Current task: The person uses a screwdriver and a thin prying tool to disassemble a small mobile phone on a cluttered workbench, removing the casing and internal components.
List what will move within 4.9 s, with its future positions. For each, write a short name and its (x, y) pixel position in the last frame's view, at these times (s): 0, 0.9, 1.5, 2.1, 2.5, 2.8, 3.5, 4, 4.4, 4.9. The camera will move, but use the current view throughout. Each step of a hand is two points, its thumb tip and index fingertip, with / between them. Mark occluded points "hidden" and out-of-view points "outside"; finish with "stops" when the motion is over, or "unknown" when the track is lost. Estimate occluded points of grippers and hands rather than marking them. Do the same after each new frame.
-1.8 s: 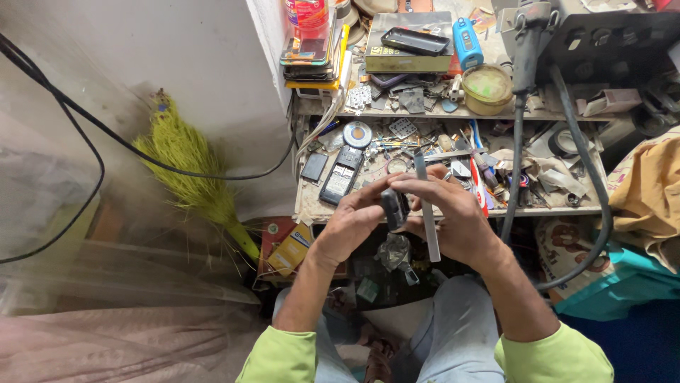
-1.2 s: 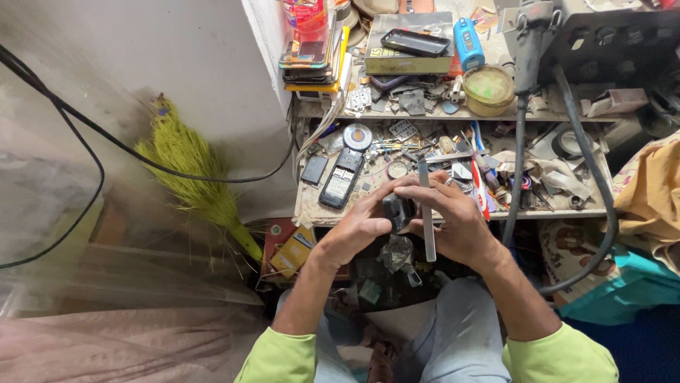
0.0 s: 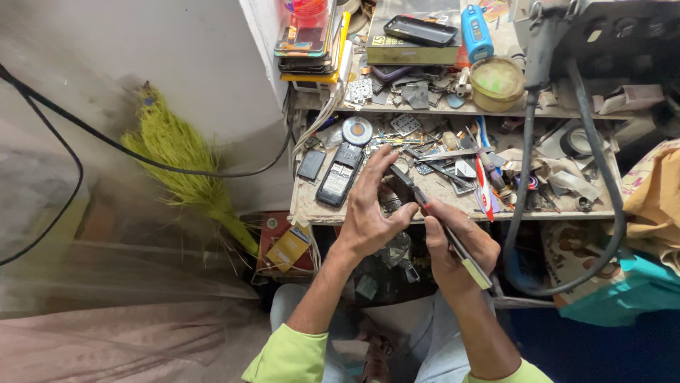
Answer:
thin metal prying tool: (455, 245) (457, 239) (461, 234) (442, 251) (460, 237) (469, 234) (464, 232) (468, 217) (473, 224) (471, 227)
left hand: (411, 209)/(392, 150) (407, 208)/(392, 155) (411, 205)/(398, 157) (417, 204)/(391, 157) (413, 211)/(393, 156) (418, 216)/(373, 149) (418, 218)/(383, 150) (414, 216)/(391, 151) (416, 219)/(393, 152) (418, 222)/(396, 152)
right hand: (430, 218)/(436, 204) (428, 216)/(429, 199) (433, 215)/(431, 197) (418, 219)/(422, 203) (434, 227)/(434, 209) (440, 223)/(440, 204) (434, 218)/(434, 202) (439, 210)/(434, 196) (448, 215)/(440, 203) (444, 219)/(439, 207)

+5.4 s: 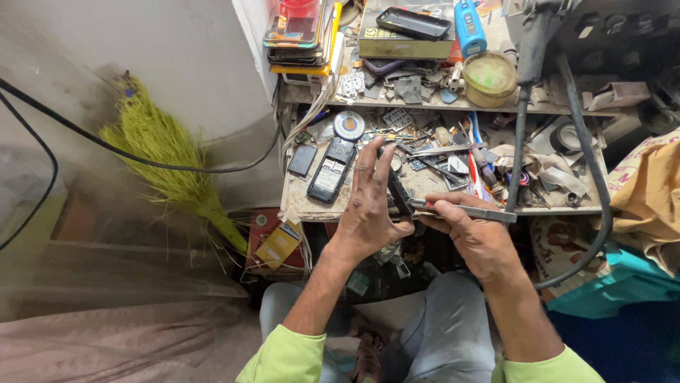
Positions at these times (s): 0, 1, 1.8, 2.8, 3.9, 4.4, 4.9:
thin metal prying tool: (463, 210) (447, 244) (458, 235) (466, 221) (450, 239) (459, 226) (443, 242)
right hand: (443, 205)/(430, 199) (428, 222)/(427, 206) (430, 218)/(429, 203) (440, 211)/(433, 200) (424, 222)/(420, 205) (428, 215)/(425, 199) (420, 217)/(419, 200)

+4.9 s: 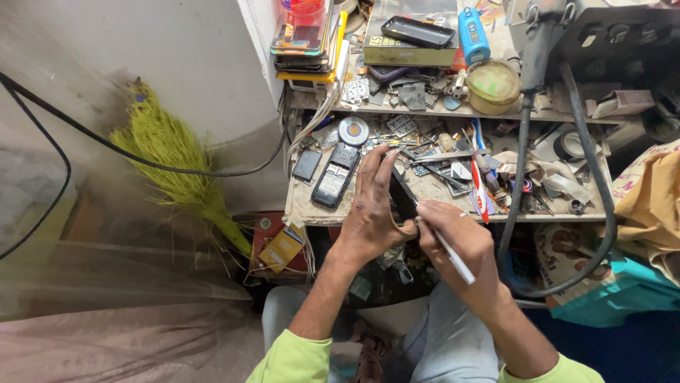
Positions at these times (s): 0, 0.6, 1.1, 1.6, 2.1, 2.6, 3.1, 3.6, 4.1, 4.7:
thin metal prying tool: (446, 247) (467, 211) (460, 226) (452, 230) (461, 213) (465, 217) (440, 251) (464, 222) (436, 250) (472, 207)
right hand: (424, 222)/(423, 205) (442, 206)/(430, 199) (430, 213)/(428, 197) (423, 215)/(424, 197) (434, 206)/(425, 195) (439, 211)/(429, 200) (424, 231)/(423, 213) (436, 214)/(430, 199) (425, 232)/(419, 209) (448, 201)/(433, 198)

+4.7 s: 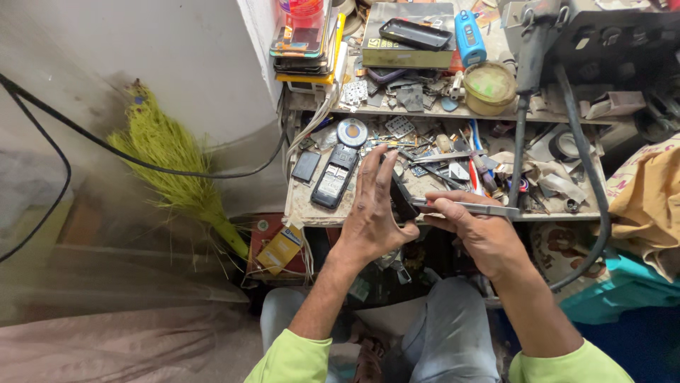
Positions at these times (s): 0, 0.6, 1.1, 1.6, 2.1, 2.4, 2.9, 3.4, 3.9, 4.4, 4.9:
small black mobile phone body: (403, 198) (401, 197) (402, 197) (405, 200) (403, 200) (403, 200) (404, 198) (403, 198) (404, 195) (405, 190) (402, 174)
thin metal prying tool: (467, 207) (467, 231) (463, 238) (470, 213) (470, 218) (470, 222) (465, 244) (470, 217) (480, 223) (450, 208) (443, 211)
left hand: (413, 223)/(390, 154) (412, 221)/(388, 153) (414, 220)/(388, 153) (417, 224)/(391, 153) (414, 225)/(386, 153) (414, 221)/(391, 153) (416, 222)/(391, 153) (411, 221)/(391, 152) (412, 225)/(393, 151) (420, 228)/(389, 146) (408, 190)/(380, 145)
right hand: (445, 202)/(430, 199) (443, 224)/(435, 209) (434, 226)/(432, 208) (450, 210)/(437, 205) (446, 212)/(433, 207) (449, 215)/(437, 208) (438, 228)/(436, 210) (452, 212)/(438, 206) (449, 207)/(439, 194) (424, 206)/(422, 183) (417, 200)/(418, 182)

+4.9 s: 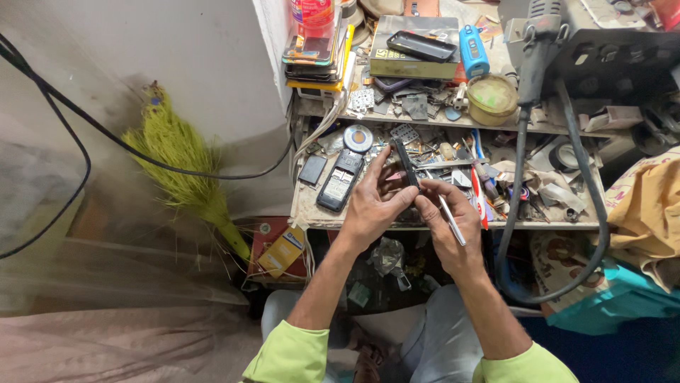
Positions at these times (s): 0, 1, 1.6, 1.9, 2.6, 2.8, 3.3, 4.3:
small black mobile phone body: (407, 176) (407, 172) (405, 167) (405, 170) (403, 173) (403, 174) (406, 174) (444, 167)
phone front casing with keypad: (404, 176) (405, 172) (403, 167) (402, 170) (401, 172) (399, 174) (403, 172) (373, 168)
thin metal prying tool: (446, 213) (453, 218) (458, 205) (444, 226) (454, 212) (450, 217) (444, 202) (496, 203)
left hand: (413, 191)/(386, 147) (413, 193)/(387, 145) (413, 193)/(389, 140) (417, 195)/(389, 145) (411, 196)/(388, 142) (410, 197)/(383, 143) (413, 190)/(387, 143) (377, 186)/(358, 156)
right hand: (421, 202)/(422, 183) (432, 197)/(433, 185) (440, 193)/(432, 183) (425, 205)/(428, 192) (428, 203)/(424, 188) (427, 209)/(423, 194) (414, 202)/(418, 179) (466, 181)/(445, 170)

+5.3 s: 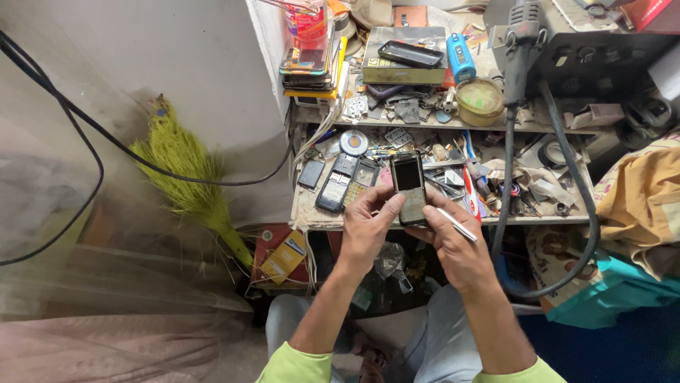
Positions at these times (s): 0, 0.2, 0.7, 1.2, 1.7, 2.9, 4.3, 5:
small black mobile phone body: (409, 188) (404, 190) (406, 200) (366, 270) (373, 296) (380, 286) (380, 290) (372, 284)
thin metal prying tool: (450, 219) (448, 219) (452, 224) (456, 278) (471, 302) (446, 289) (416, 332) (389, 351)
left hand: (402, 198)/(403, 190) (396, 200)/(401, 194) (394, 209)/(404, 207) (357, 277)/(368, 267) (378, 304)/(372, 278) (369, 288)/(379, 257) (370, 304)/(379, 263) (385, 309)/(358, 259)
right hand: (431, 209)/(418, 189) (425, 211)/(419, 190) (427, 220)/(423, 194) (439, 273)/(428, 253) (454, 295)/(445, 288) (427, 285)/(417, 268) (392, 319)/(390, 300) (384, 342)/(380, 313)

